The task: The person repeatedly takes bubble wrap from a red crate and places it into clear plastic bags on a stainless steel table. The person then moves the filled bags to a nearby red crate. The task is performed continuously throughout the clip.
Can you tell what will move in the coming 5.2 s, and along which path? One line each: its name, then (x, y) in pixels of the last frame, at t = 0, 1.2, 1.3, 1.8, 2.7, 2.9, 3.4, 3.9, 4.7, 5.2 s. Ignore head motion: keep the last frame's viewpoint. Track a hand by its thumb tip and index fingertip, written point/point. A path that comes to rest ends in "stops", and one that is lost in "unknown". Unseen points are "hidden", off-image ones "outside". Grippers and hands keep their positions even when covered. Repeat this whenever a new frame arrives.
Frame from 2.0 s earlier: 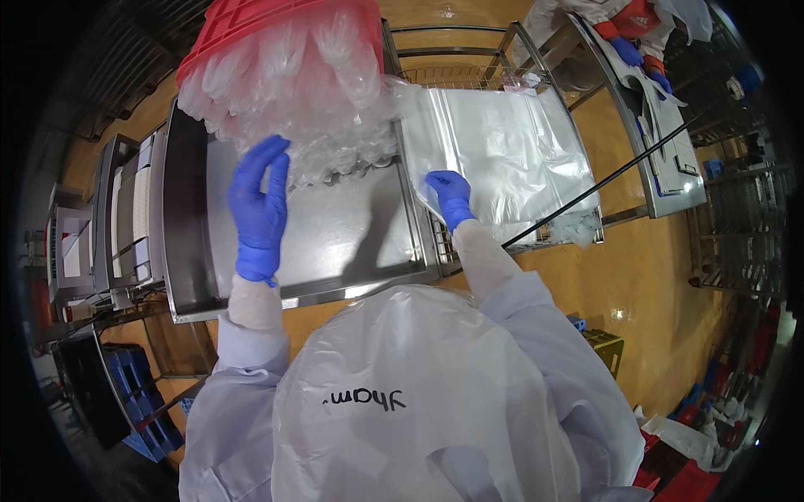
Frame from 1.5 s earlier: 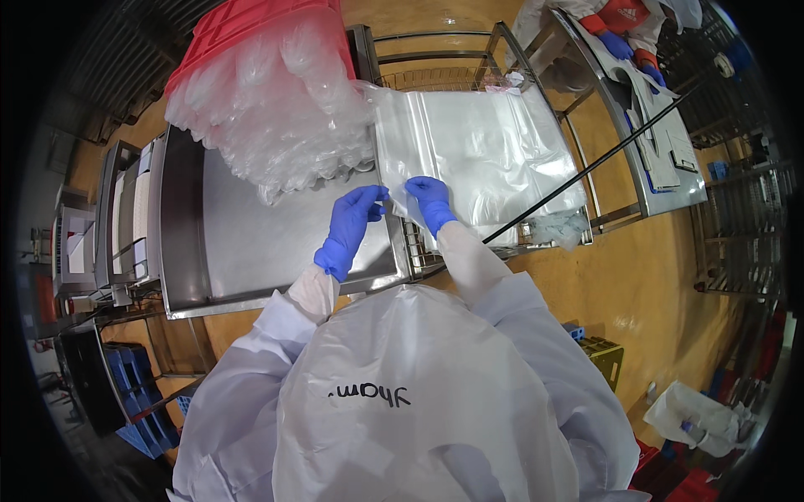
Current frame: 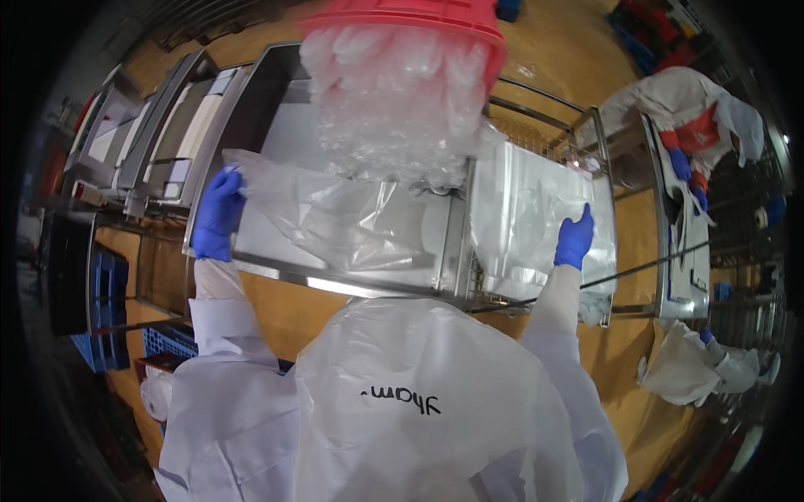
clear plastic bag: (329, 216) (388, 203) (347, 213) (413, 226) (375, 188) (370, 197) (372, 197) (386, 183) (331, 191) (326, 146)
left hand: (233, 177)/(238, 168) (321, 161)/(328, 178) (350, 187)/(343, 186) (356, 242)/(381, 227) (314, 180)/(314, 176) (314, 184)/(316, 182) (306, 195)/(311, 193) (301, 189)/(311, 179) (434, 152)/(457, 107) (274, 239)/(271, 182)
right hand: (564, 215)/(574, 203) (444, 199)/(473, 172) (366, 200)/(371, 150) (461, 194)/(478, 187) (435, 197)/(435, 190) (422, 196)/(423, 189) (441, 185)/(442, 179) (465, 177)/(457, 176) (451, 141)/(447, 132) (422, 58)/(423, 33)

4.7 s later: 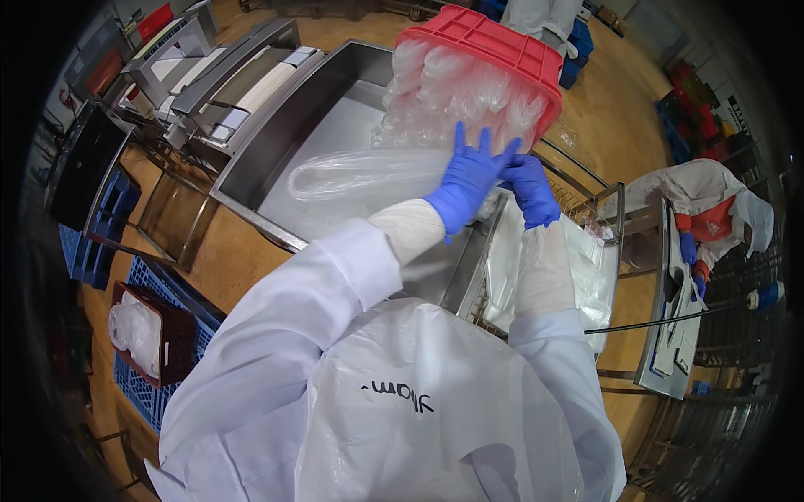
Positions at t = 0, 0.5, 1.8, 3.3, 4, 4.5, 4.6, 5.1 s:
clear plastic bag: (383, 178) (406, 132) hidden hidden hidden hidden hidden hidden
clear plastic bag: hidden hidden (555, 253) (409, 175) (418, 198) (398, 201) (427, 222) (405, 178)
left hand: (482, 173)/(514, 140) (331, 192)/(350, 142) (473, 243)/(471, 218) (448, 250)/(453, 225) (369, 157)/(369, 162) (366, 175)/(380, 159) (389, 203)/(410, 189) (346, 165)/(351, 139)
right hand: (498, 169)/(495, 161) (494, 93)/(500, 73) (513, 232)/(515, 232) (480, 212)/(479, 209) (477, 213)/(486, 194) (430, 200)/(432, 185) (471, 193)/(479, 184) (471, 211)/(463, 202)

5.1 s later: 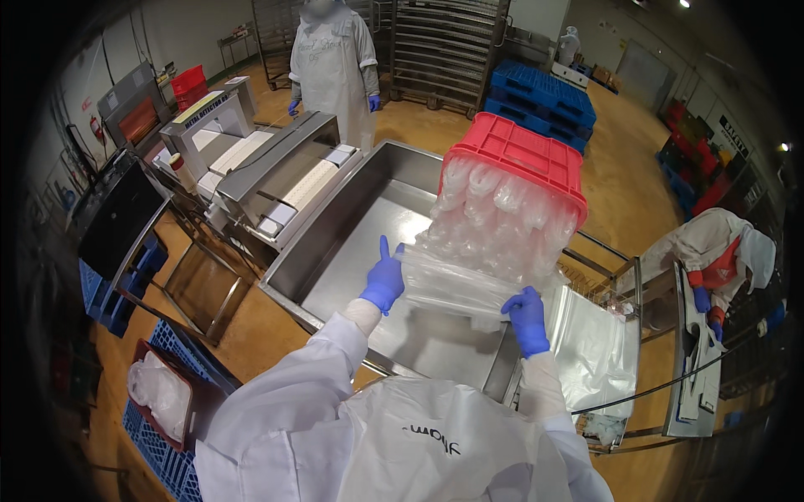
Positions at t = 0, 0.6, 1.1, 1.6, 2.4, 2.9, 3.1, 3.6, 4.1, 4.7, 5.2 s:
clear plastic bag: (455, 289) (465, 284) (492, 285) (504, 299) (518, 270) (498, 283) (473, 275) (483, 257) (504, 224) (530, 237) hidden
left hand: (398, 276)/(401, 251) (415, 261)/(421, 248) (425, 272)/(434, 241) (435, 288)/(441, 285) (440, 250)/(448, 238) (409, 265)/(413, 257) (377, 258)/(380, 245) (426, 271)/(451, 237) (426, 284)/(459, 253) (539, 233)/(542, 209) (566, 222)/(570, 206)
right hand: (514, 315)/(507, 308) (514, 295)/(510, 284) (545, 295)/(545, 285) (562, 302)/(564, 296) (575, 290)/(580, 286) (568, 305)/(572, 297) (550, 292)/(552, 286) (528, 253)/(527, 246) (566, 209)/(572, 193) (522, 263)/(533, 234) (562, 339)/(564, 332)

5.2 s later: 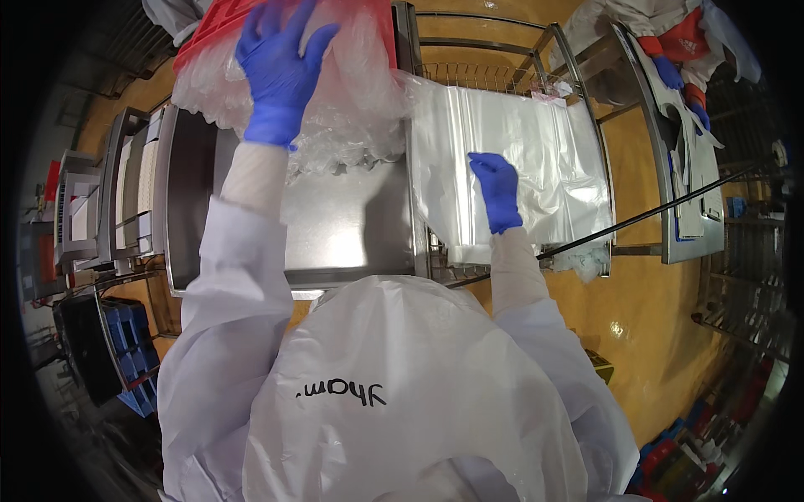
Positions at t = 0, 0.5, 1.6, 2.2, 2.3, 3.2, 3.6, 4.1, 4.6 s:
clear plastic bag: (502, 169) (506, 170) (507, 162) (224, 210) (239, 234) (315, 249) (300, 254) (313, 242) (301, 259)
left hand: (328, 29)/(321, 3) (353, 228)/(360, 217) (472, 155)/(471, 162) (116, 258)/(118, 244) (143, 245)/(143, 241) (313, 205)/(324, 200) (297, 209)/(308, 204) (284, 201)/(301, 210) (282, 230)/(281, 219)
right hand: (469, 166)/(468, 156) (438, 180)/(442, 173) (473, 172)/(475, 161) (512, 155)/(544, 147) (504, 144)/(539, 130) (310, 227)/(313, 197) (296, 228)/(305, 195) (325, 212)/(327, 194) (304, 224)/(295, 173)

